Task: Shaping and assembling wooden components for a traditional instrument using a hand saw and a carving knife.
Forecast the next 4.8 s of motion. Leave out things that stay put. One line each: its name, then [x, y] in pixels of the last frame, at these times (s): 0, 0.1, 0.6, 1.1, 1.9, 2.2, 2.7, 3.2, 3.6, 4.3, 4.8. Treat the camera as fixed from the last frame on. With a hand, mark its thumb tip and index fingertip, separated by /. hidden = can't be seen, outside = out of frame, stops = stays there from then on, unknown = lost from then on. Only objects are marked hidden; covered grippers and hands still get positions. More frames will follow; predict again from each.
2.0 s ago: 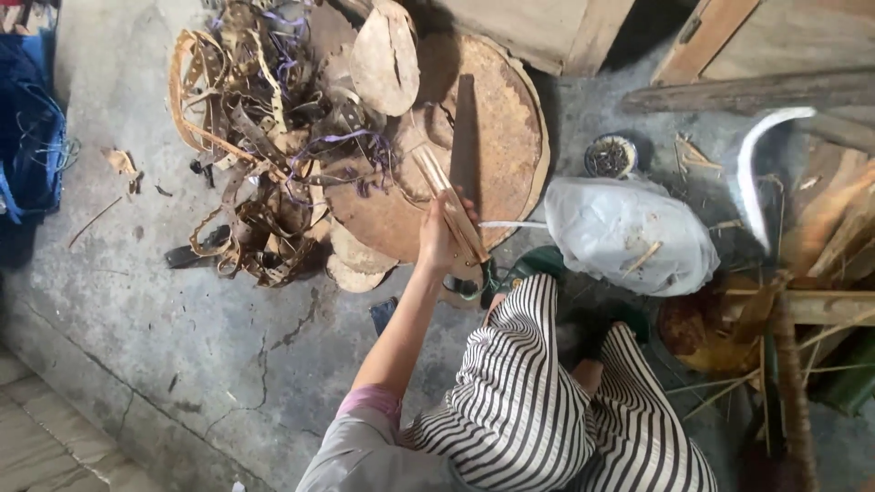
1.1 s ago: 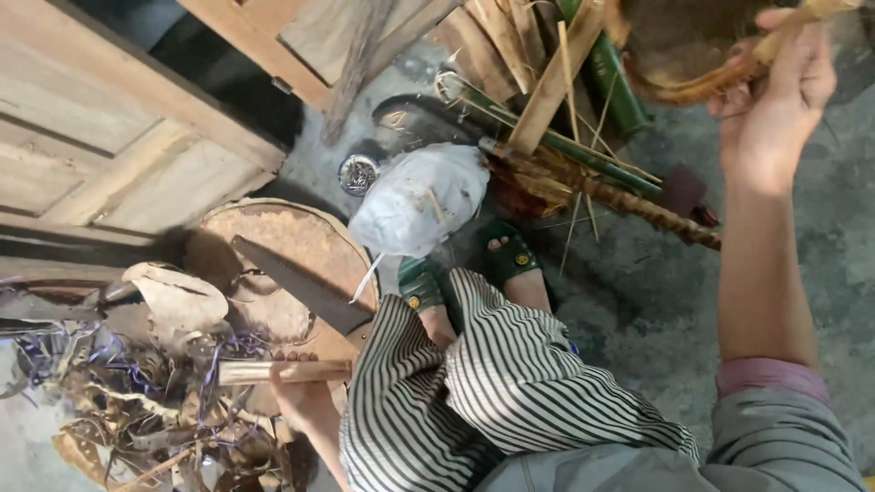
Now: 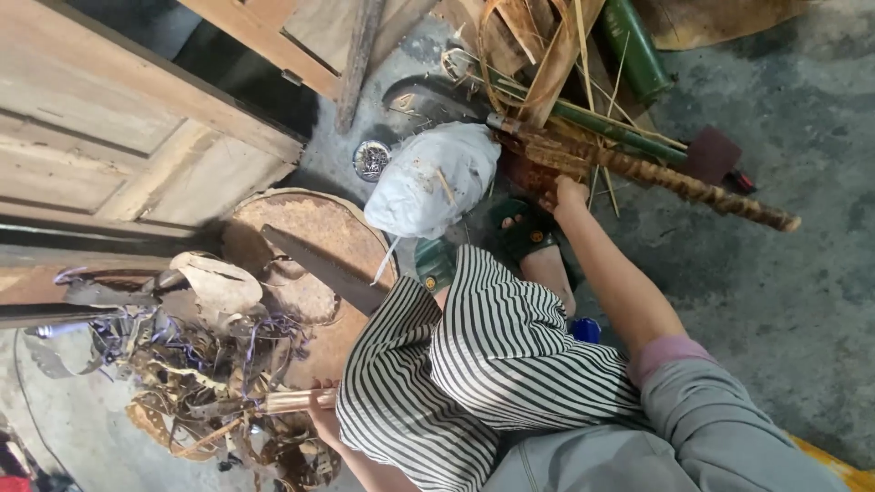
short split wooden slat: [301, 400] [300, 397] [301, 392] [297, 387] [201, 404] [239, 330] [258, 242] [231, 244] [254, 193] [430, 157] [500, 151]
round yellow-brown hide drumhead: [544, 161] [539, 158] [531, 155] [537, 215] [616, 200] [577, 156] [408, 180] [310, 158] [342, 129] [496, 102] [570, 136]
left hand: [313, 396]/[313, 385] [313, 395]/[311, 383] [307, 389]/[312, 377] [303, 382]/[306, 373] [229, 401]/[228, 380] [316, 361]/[283, 312] [305, 253]/[278, 202] [254, 238]/[237, 210] [282, 185]/[266, 163] [448, 148]/[447, 140] [518, 148]/[503, 146]
right hand: [560, 178]/[558, 180] [561, 174]/[557, 177] [551, 166]/[547, 169] [571, 231]/[563, 228] [660, 229]/[670, 226] [666, 182]/[653, 164] [482, 139]/[458, 114] [415, 93]/[403, 59] [597, 16]/[562, 15] outside outside

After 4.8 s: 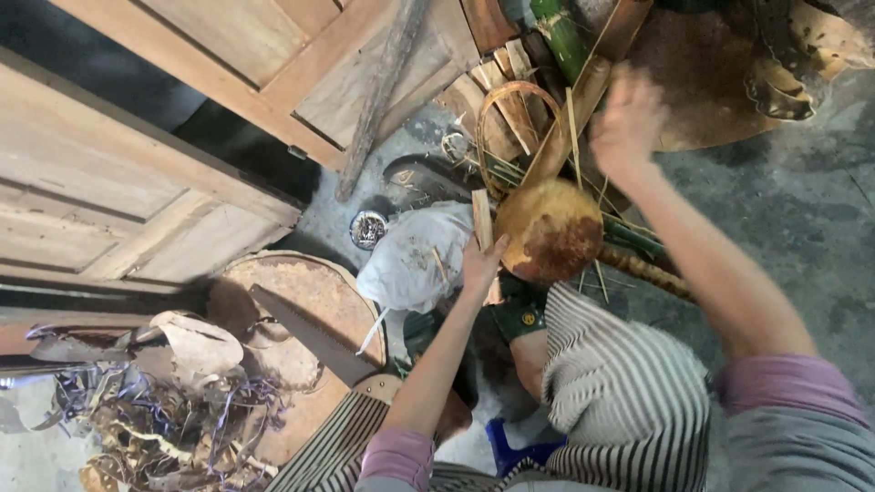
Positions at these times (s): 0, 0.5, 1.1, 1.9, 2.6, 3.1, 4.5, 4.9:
short split wooden slat: [484, 239] [459, 244] [376, 288] [349, 405] [317, 418] [315, 415] [332, 412] [335, 415]
curved hoop strip with nail holes: [521, 137] [520, 135] [500, 179] [313, 414] [296, 375] [298, 395] [317, 365] [324, 370]
left hand: [499, 239]/[488, 234] [455, 230]/[474, 228] [379, 321]/[378, 290] [363, 433]/[331, 402] [323, 426]/[307, 390] [324, 429]/[319, 395] [340, 403]/[335, 392] [338, 407]/[339, 398]
right hand: [603, 106]/[617, 70] [563, 129]/[569, 104] [552, 129]/[531, 125] [424, 344]/[410, 330] [373, 358]/[349, 335] [377, 371]/[331, 345] [371, 397]/[352, 394] [364, 420]/[350, 412]

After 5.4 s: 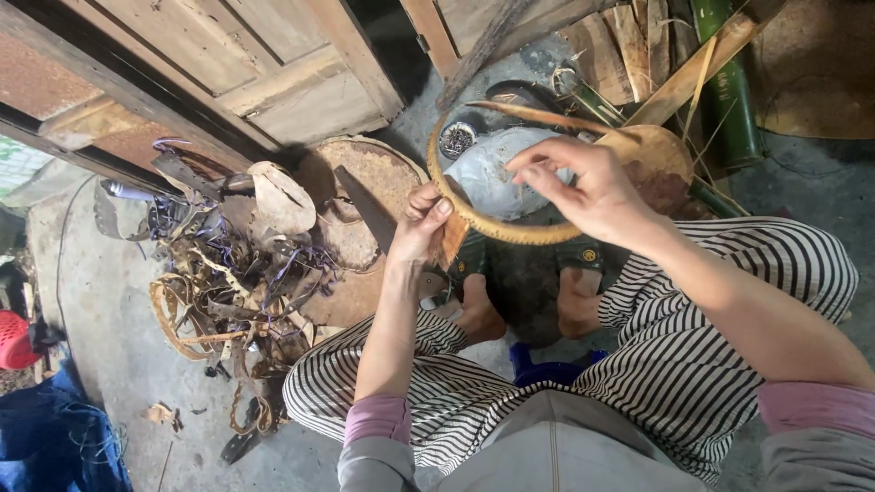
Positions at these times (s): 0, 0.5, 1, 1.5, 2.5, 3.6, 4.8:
curved hoop strip with nail holes: [520, 171] [523, 213] [501, 159] [515, 154] [480, 173] [491, 182] [501, 173]
round yellow-brown hide drumhead: [645, 169] [645, 169] [645, 169] [627, 181] [521, 172] [514, 176] [529, 167]
left hand: [448, 204]/[455, 200] [424, 223]/[440, 220] [446, 182]/[447, 184] [461, 176]/[459, 185] [450, 210]/[456, 195] [446, 210]/[453, 199] [469, 218]/[480, 204]
right hand: [528, 172]/[511, 166] [577, 134]/[553, 136] [684, 90]/[664, 80] [657, 181]/[678, 160] [565, 125]/[563, 124] [531, 143]/[539, 131] [552, 120]/[564, 91]

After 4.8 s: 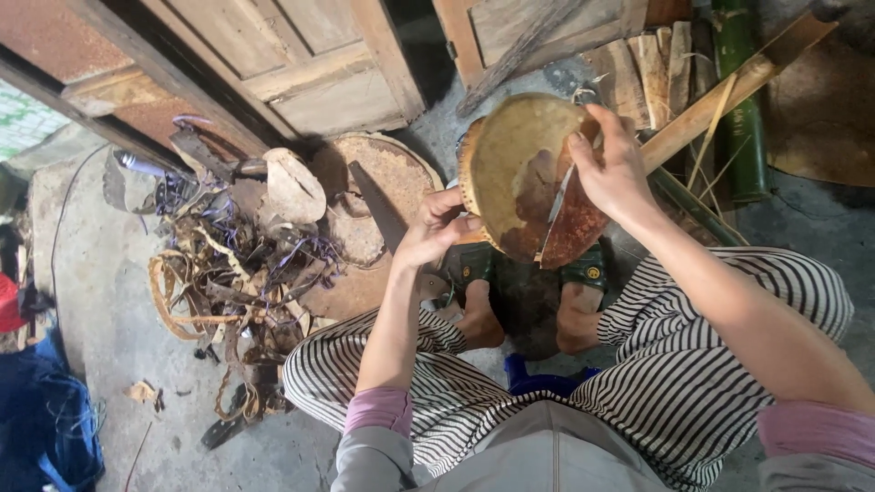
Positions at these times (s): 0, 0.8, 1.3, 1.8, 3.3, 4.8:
short split wooden slat: [472, 235] hidden hidden hidden [444, 235] [456, 314]
curved hoop strip with nail holes: [517, 182] [480, 200] [486, 195] [503, 179] [510, 195] [524, 252]
round yellow-brown hide drumhead: [543, 179] [502, 201] [505, 191] [514, 172] [538, 177] [560, 217]
left hand: [481, 223]/[493, 210] [416, 229]/[428, 199] [415, 213]/[427, 184] [431, 209]/[445, 184] [479, 182]/[478, 196] [504, 278]/[501, 281]
right hand: [570, 135]/[585, 108] [554, 152]/[551, 146] [562, 152]/[564, 140] [577, 128]/[580, 106] [552, 170]/[553, 166] [558, 165]/[552, 146]

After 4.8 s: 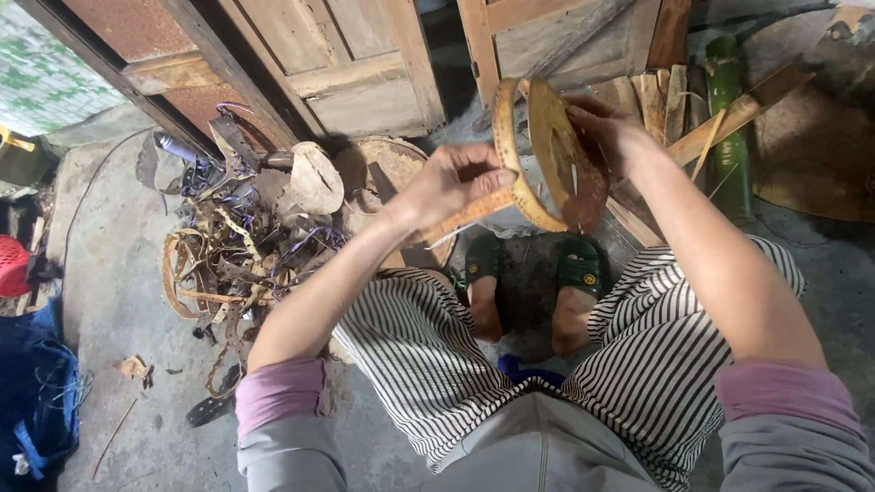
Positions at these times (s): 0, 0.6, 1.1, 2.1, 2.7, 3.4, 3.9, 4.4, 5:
short split wooden slat: [469, 213] [444, 175] [448, 162] [501, 139] [513, 140] [519, 128] [522, 117] [519, 126] [515, 137]
curved hoop strip with nail holes: [533, 157] [587, 159] [560, 158] [551, 83] [547, 92] [553, 87] [568, 71] [607, 128] [532, 120]
round yellow-brown hide drumhead: [565, 154] [602, 123] [611, 141] [680, 168] stops
left hand: [514, 179]/[511, 187] [502, 82]/[513, 98] [487, 64]/[505, 73] [511, 92]/[517, 90] [535, 101]/[537, 110] [533, 115]/[536, 114] [532, 117]/[536, 114] [515, 133]/[521, 120] [518, 132]/[525, 118]
right hand: [566, 115]/[562, 100] [585, 129]/[584, 127] [680, 100]/[670, 106] [645, 117]/[639, 106] [545, 130]/[544, 128] [545, 133]/[544, 125] [544, 128]/[546, 113] [547, 125]/[548, 130] [548, 149]/[550, 137]

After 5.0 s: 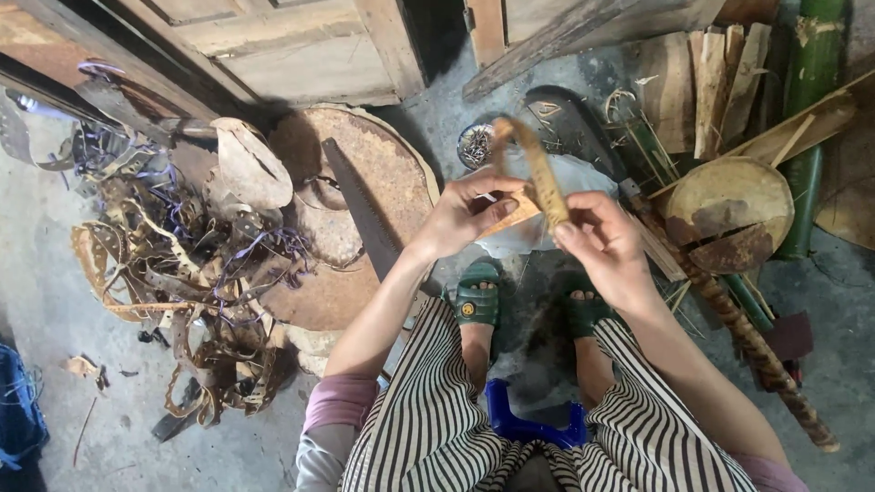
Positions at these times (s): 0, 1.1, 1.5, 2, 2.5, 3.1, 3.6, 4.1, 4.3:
short split wooden slat: [509, 212] [548, 196] [577, 218] [504, 199] [512, 192] [502, 194] [496, 197] [480, 190] [480, 192]
curved hoop strip with nail holes: [536, 178] [618, 181] [593, 187] outside [866, 177] stops
long-handled hooked machete: [677, 260] [677, 260] [677, 260] [677, 260] [698, 265] [671, 246] [597, 286] [574, 289] [574, 289]
left hand: [514, 204]/[525, 183] [469, 232]/[472, 213] [539, 288]/[543, 248] [475, 214]/[481, 192] [512, 206]/[506, 193] [497, 207]/[488, 181] [503, 208]/[484, 183] [482, 208]/[460, 186] [484, 210]/[460, 190]
right hand: [556, 230]/[560, 207] [633, 187]/[634, 174] [604, 195]/[597, 167] [835, 138]/outside [631, 215]/[638, 206] [635, 225]/[662, 208] [585, 293]/[596, 285] [567, 298]/[574, 280] [566, 298]/[575, 278]

